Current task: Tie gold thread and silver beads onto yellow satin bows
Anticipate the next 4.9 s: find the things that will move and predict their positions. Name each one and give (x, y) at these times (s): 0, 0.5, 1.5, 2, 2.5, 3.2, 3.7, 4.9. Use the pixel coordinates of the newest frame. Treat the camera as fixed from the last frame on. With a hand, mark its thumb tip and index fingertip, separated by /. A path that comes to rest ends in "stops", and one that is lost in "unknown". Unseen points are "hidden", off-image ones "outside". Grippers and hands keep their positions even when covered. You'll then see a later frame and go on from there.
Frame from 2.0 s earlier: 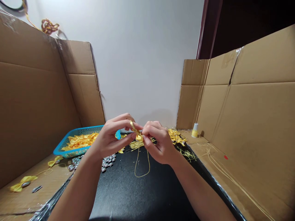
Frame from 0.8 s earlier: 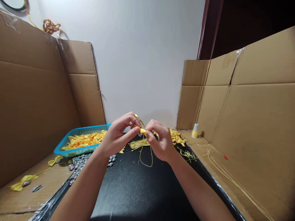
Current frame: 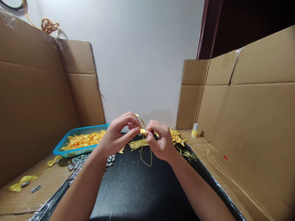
yellow satin bow with gold loop and silver bead: (143, 132) (140, 132) (139, 129) (143, 126) (147, 122) (145, 125) (148, 121) (146, 129)
needle with gold thread: (146, 163) (145, 162) (144, 162) (146, 159) (151, 158) (150, 156) (149, 154) (141, 157)
left hand: (140, 127)/(139, 132) (134, 129)/(136, 132) (135, 128)/(132, 133) (137, 126)/(135, 131) (141, 126)/(140, 130) (144, 127)/(142, 130) (146, 126)/(145, 125) (146, 128)/(143, 126)
right hand: (147, 134)/(151, 141) (146, 135)/(148, 141) (143, 135)/(145, 142) (146, 132)/(148, 139) (147, 129)/(147, 135) (145, 130)/(144, 124) (147, 126)/(150, 118) (150, 126)/(148, 127)

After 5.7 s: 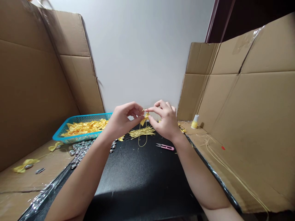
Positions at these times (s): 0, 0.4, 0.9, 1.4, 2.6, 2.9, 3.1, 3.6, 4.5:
needle with gold thread: (142, 144) (138, 143) (138, 144) (142, 142) (144, 137) (155, 108) (161, 105) (168, 103) (172, 104)
left hand: (145, 118)/(143, 116) (144, 118)/(142, 117) (145, 115)/(140, 114) (146, 113)/(143, 119) (146, 113)/(141, 118) (145, 112)/(141, 118) (145, 113)/(142, 118) (145, 113)/(141, 119) (141, 113)/(138, 118)
right hand: (150, 116)/(146, 114) (146, 118)/(147, 118) (143, 118)/(145, 118) (148, 111)/(149, 114) (155, 105)/(156, 104) (163, 101)/(164, 100) (176, 96)/(175, 95) (192, 93)/(193, 91) (200, 91)/(204, 92)

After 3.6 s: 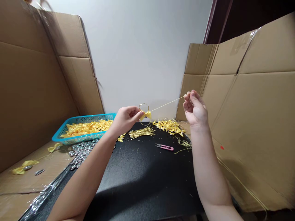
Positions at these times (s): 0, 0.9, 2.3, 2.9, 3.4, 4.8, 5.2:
yellow satin bow with gold loop and silver bead: (146, 115) (144, 114) (144, 111) (151, 133) (152, 164) (149, 159) (150, 159)
needle with gold thread: (167, 104) (171, 104) (155, 117) (166, 127) (160, 144) (161, 145) (158, 149)
left hand: (144, 113)/(141, 119) (140, 113)/(138, 118) (140, 110)/(138, 114) (151, 132)/(146, 137) (153, 163)/(151, 166) (150, 160)/(148, 163) (150, 161)/(151, 162)
right hand: (190, 93)/(191, 92) (198, 92)/(202, 92) (160, 106)/(162, 102) (176, 99)/(177, 100) (160, 119)/(161, 121) (170, 113)/(171, 116) (171, 116)/(169, 121)

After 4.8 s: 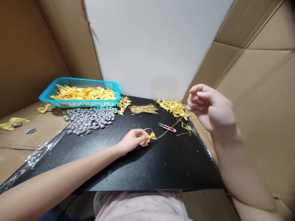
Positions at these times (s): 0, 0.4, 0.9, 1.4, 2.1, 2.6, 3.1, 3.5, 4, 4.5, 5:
yellow satin bow with gold loop and silver bead: (150, 137) (151, 137) (156, 158) (160, 169) (155, 152) (149, 135) (150, 133) (150, 133) (146, 129) (147, 130) (162, 90)
needle with gold thread: (172, 127) (171, 132) (173, 134) (170, 135) (177, 130) (180, 125) (180, 124) (185, 128) (185, 123) (178, 137) (164, 123)
left hand: (151, 138)/(148, 140) (151, 139)/(151, 140) (156, 156)/(158, 159) (160, 169)/(159, 169) (158, 153)/(152, 154) (151, 137)/(147, 137) (148, 133)/(147, 134) (151, 134)/(147, 135) (147, 132)/(145, 132) (147, 128)/(146, 130) (160, 89)/(159, 92)
right hand: (195, 88)/(194, 92) (205, 90)/(196, 98) (205, 81)/(203, 92) (191, 83)/(188, 95) (213, 78)/(209, 89) (230, 77)/(223, 95) (233, 84)/(226, 94) (244, 95)/(238, 103) (240, 103)/(237, 106) (208, 95)/(207, 104) (168, 93)/(182, 97)

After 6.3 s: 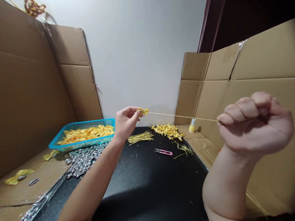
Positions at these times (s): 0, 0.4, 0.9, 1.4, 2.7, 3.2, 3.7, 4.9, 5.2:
yellow satin bow with gold loop and silver bead: (143, 112) (146, 114) (150, 112) (150, 113) (163, 123) (163, 123) (166, 124) (150, 131) (149, 131)
needle with gold thread: (182, 117) (171, 131) (160, 140) (157, 139) (160, 142) (159, 143) (161, 143) (165, 142) (163, 142)
left hand: (143, 110)/(142, 111) (145, 112)/(144, 116) (149, 115)/(147, 116) (150, 117)/(147, 117) (157, 128)/(163, 129) unknown
right hand: (265, 94)/(265, 117) (182, 105)/(188, 113) (152, 114)/(165, 116) (152, 115)/(164, 118) (163, 123)/(163, 120) (163, 125)/(160, 120) (168, 127)/(161, 120) (154, 126)/(161, 125) (155, 127)/(157, 128)

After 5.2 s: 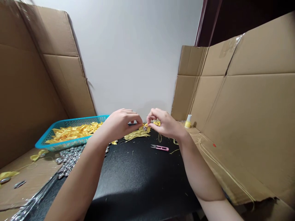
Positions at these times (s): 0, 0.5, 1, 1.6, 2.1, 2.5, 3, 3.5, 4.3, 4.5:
yellow satin bow with gold loop and silver bead: (145, 128) (145, 122) (146, 119) (143, 127) (140, 130) (139, 159) (140, 154) stops
needle with gold thread: (160, 138) (161, 137) (160, 134) (176, 126) (170, 125) (161, 142) (163, 146) (156, 158) (146, 150) (149, 148)
left hand: (143, 124)/(140, 127) (141, 119)/(141, 119) (143, 116)/(141, 120) (143, 123)/(143, 125) (146, 132)/(139, 131) (146, 162)/(140, 164) (142, 148)/(144, 152) (149, 158)/(150, 149) (138, 142)/(144, 140) (138, 143)/(142, 145)
right hand: (151, 123)/(153, 124) (152, 120)/(159, 119) (150, 118)/(156, 116) (205, 92)/(210, 103) (194, 94)/(189, 101) (182, 109)/(177, 116) (185, 129)/(183, 133) (160, 142)/(157, 137) (149, 158)/(148, 157) (154, 148)/(154, 146)

